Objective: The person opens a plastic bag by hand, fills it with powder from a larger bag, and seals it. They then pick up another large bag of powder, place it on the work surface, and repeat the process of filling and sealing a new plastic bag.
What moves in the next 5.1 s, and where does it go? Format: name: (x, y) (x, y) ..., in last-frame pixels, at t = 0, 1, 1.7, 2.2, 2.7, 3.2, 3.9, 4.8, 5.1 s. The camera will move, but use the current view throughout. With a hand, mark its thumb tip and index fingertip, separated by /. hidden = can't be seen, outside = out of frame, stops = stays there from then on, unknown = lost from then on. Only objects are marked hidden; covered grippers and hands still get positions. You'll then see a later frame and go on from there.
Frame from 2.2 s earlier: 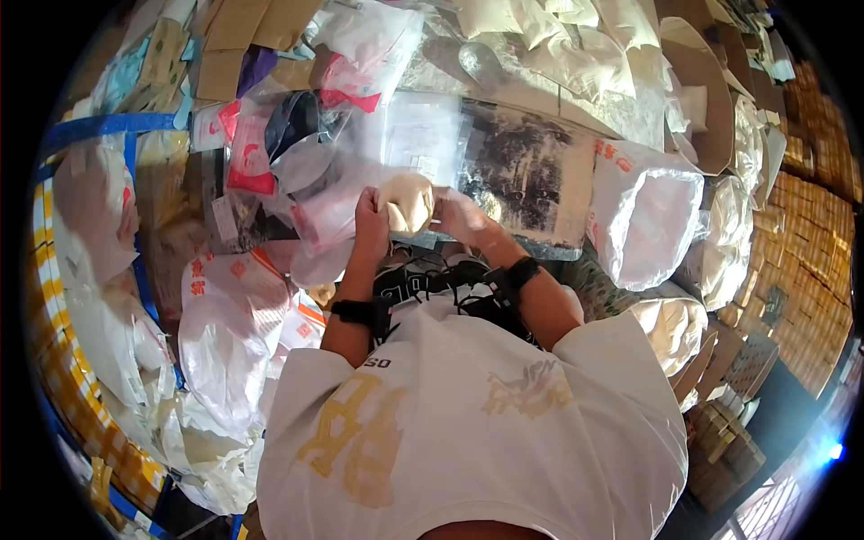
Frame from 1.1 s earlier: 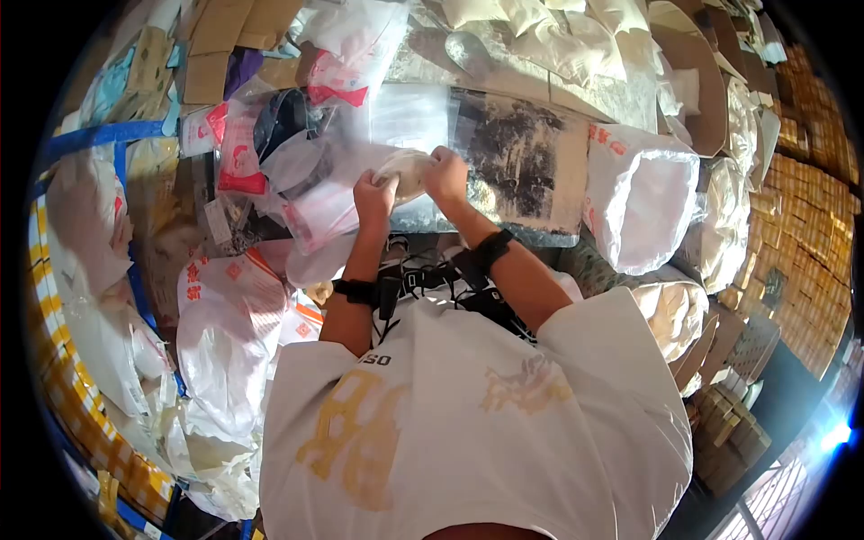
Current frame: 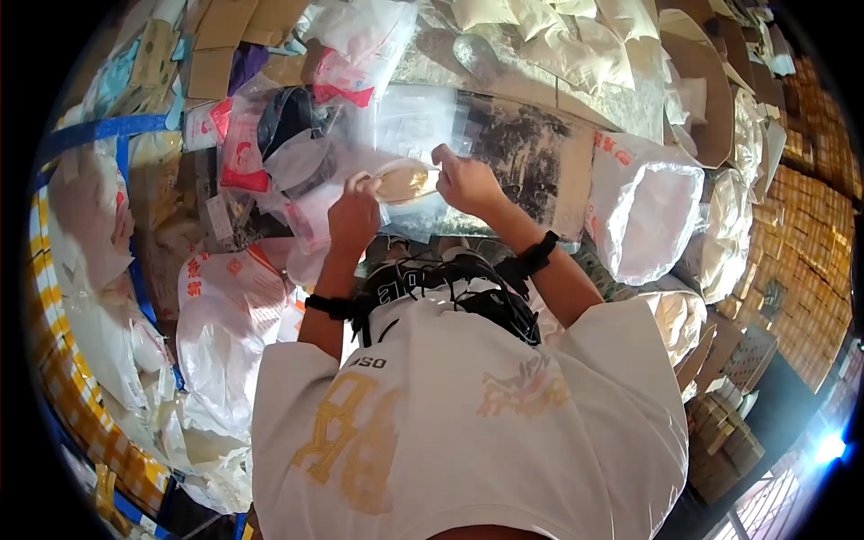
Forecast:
clear zip bag filled with cream powder: (404, 182) (408, 202) (408, 195) (407, 190) (407, 185) (403, 185) (401, 182) (404, 169) (402, 167)
left hand: (374, 195)/(375, 179) (384, 222)/(379, 220) (385, 215)/(381, 212) (381, 200)/(366, 208) (376, 205)/(371, 201) (371, 182)/(366, 198) (363, 173)/(365, 189) (407, 178)/(397, 153) (386, 159)/(390, 152)
right hand: (444, 174)/(438, 162) (449, 205)/(451, 202) (441, 197)/(438, 188) (434, 185)/(437, 179) (446, 171)/(447, 167) (455, 141)/(453, 141) (425, 164)/(415, 169) (431, 136)/(421, 156) (428, 129)/(420, 146)

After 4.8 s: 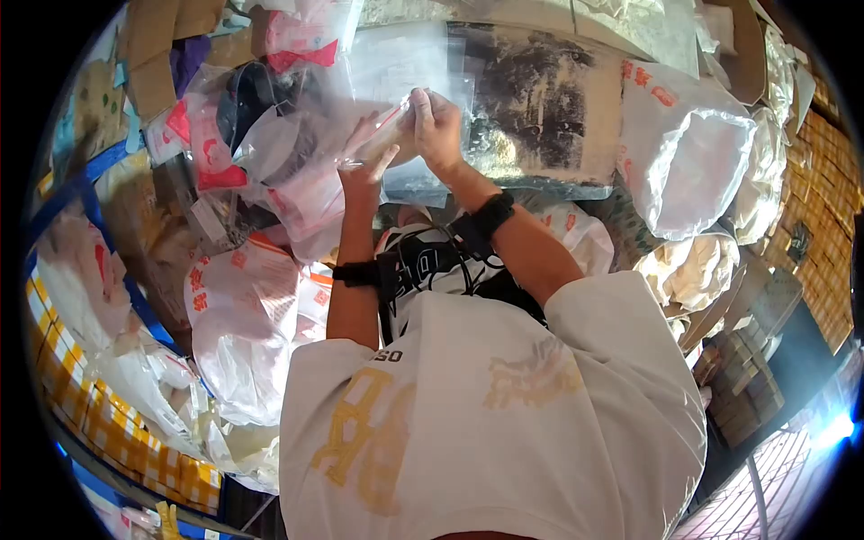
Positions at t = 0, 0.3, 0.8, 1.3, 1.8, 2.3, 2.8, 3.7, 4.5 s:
clear zip bag filled with cream powder: (389, 136) (388, 132) (381, 126) (381, 127) (385, 125) (386, 121) (386, 120) (404, 117) (394, 116)
left hand: (395, 145)/(377, 117) (366, 125)/(370, 114) (322, 117)/(362, 111) (311, 125)/(365, 111) (346, 117)/(355, 116) (325, 131)/(345, 114) (331, 128)/(345, 109) (405, 90)/(397, 86) (388, 81)/(379, 88)
right hand: (417, 89)/(408, 115) (412, 80)/(405, 103) (388, 88)/(385, 97) (401, 73)/(393, 94) (413, 68)/(397, 90) (416, 71)/(404, 84) (413, 73)/(397, 89) (413, 75)/(397, 85) (396, 69)/(389, 77)

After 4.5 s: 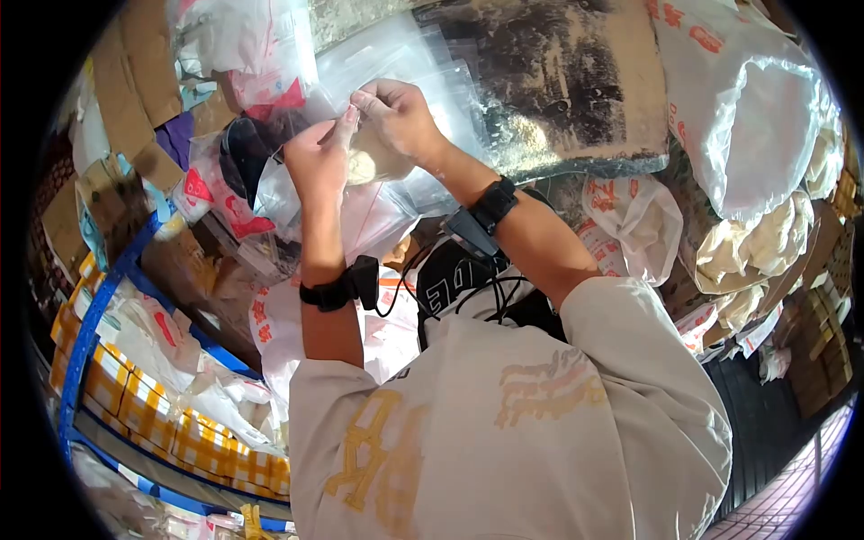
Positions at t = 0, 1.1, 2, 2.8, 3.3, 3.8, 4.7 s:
left hand: (352, 115)/(349, 122) (340, 137)/(334, 141) (335, 148)/(328, 150) (335, 143)/(327, 145) (336, 140)/(329, 143) (319, 172)/(321, 172) (338, 163)/(326, 167)
right hand: (355, 100)/(352, 109) (344, 111)/(341, 118) (341, 117)/(334, 129) (346, 124)/(342, 127) (344, 128)/(340, 130) (346, 115)/(343, 124) (336, 107)/(340, 121)

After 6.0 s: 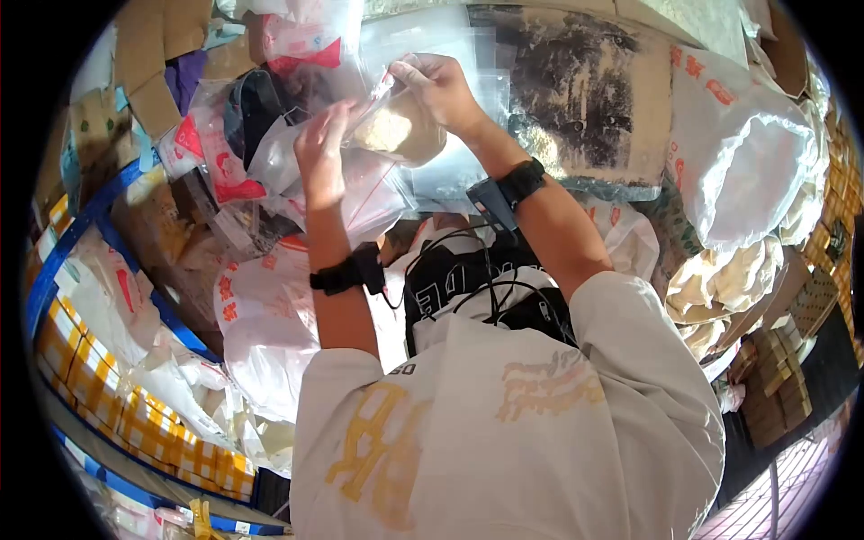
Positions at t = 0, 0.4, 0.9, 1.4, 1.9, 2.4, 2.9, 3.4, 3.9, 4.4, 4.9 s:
clear zip bag filled with cream powder: (398, 126) (402, 128) (401, 128) (391, 134) (363, 168) (402, 270) (439, 212) (446, 221) (443, 240) (430, 242) (423, 231)
left hand: (342, 106)/(354, 103) (386, 91)/(374, 95) (368, 117)/(357, 122) (338, 150)/(336, 150) (311, 173)/(306, 173) (360, 269)/(355, 262) (423, 211)/(416, 207) (425, 212)/(422, 209) (423, 249)/(419, 246) (393, 248)/(381, 247) (395, 224)/(389, 222)
right hand: (395, 66)/(389, 80) (397, 67)/(388, 82) (398, 69)/(390, 84) (396, 74)/(389, 92) (398, 92)/(389, 129) (427, 235)/(410, 235) (460, 194)/(450, 190) (449, 202)/(452, 189) (448, 214)/(449, 204) (447, 220)/(449, 206) (432, 222)/(435, 206)

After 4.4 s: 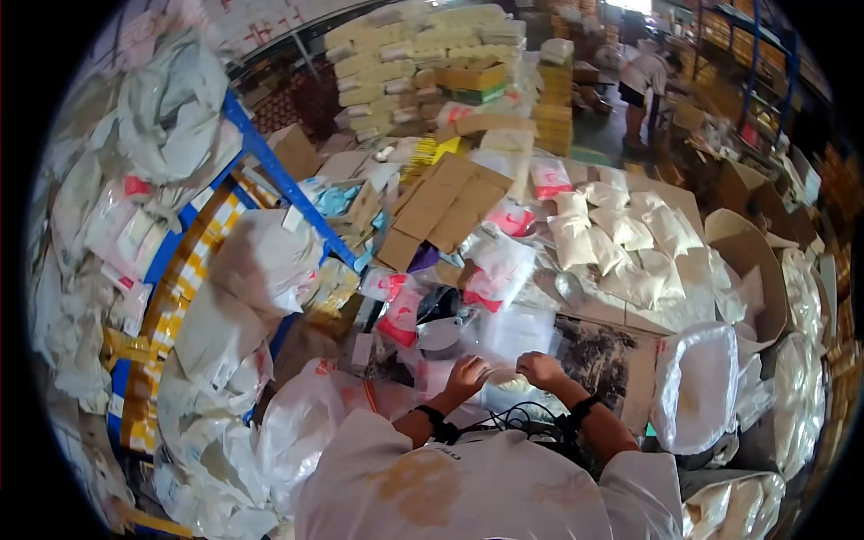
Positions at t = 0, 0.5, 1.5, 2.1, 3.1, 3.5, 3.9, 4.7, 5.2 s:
clear zip bag filled with cream powder: (505, 379) (502, 379) (502, 376) (519, 346) (681, 454) (688, 465) (696, 481) (822, 364) hidden
left hand: (489, 372)/(485, 368) (493, 368)/(491, 367) (486, 362)/(483, 362) (490, 358)/(525, 356) (655, 465)/(657, 441) (667, 458)/(671, 440) (674, 480)/(675, 472) (621, 418)/(613, 418) (642, 407)/(637, 406)
right hand: (517, 371)/(520, 369) (509, 373)/(513, 369) (506, 369)/(514, 369) (545, 331)/(541, 349) (693, 470)/(695, 453) (697, 478)/(703, 462) (695, 490)/(693, 477) (820, 340)/(813, 339) (815, 391)/(806, 384)

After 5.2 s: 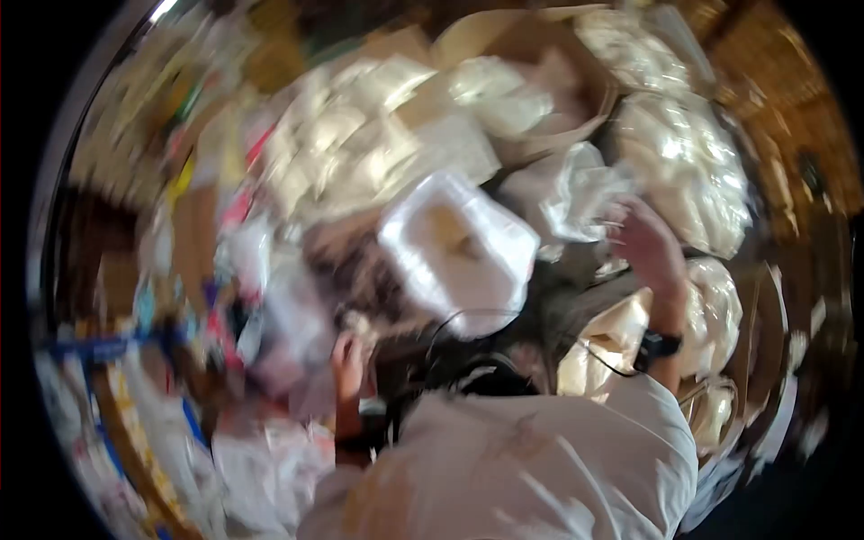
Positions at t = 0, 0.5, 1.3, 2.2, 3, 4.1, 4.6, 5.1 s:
empty clear zip bag with red seal: hidden (255, 384) (278, 372) (254, 325) (228, 357) (216, 373) stops
left hand: (357, 338)/(360, 334) (290, 380)/(292, 373) (290, 376)/(278, 394) (266, 337)/(266, 339) (247, 360)/(249, 354) (232, 374)/(236, 365) (238, 376)/(237, 361) (240, 377)/(240, 361)
right hand: (639, 210)/(613, 199) (385, 372)/(370, 343) (268, 335)/(272, 330) (264, 322)/(270, 327) (237, 352)/(248, 353) (227, 362)/(235, 365) stops

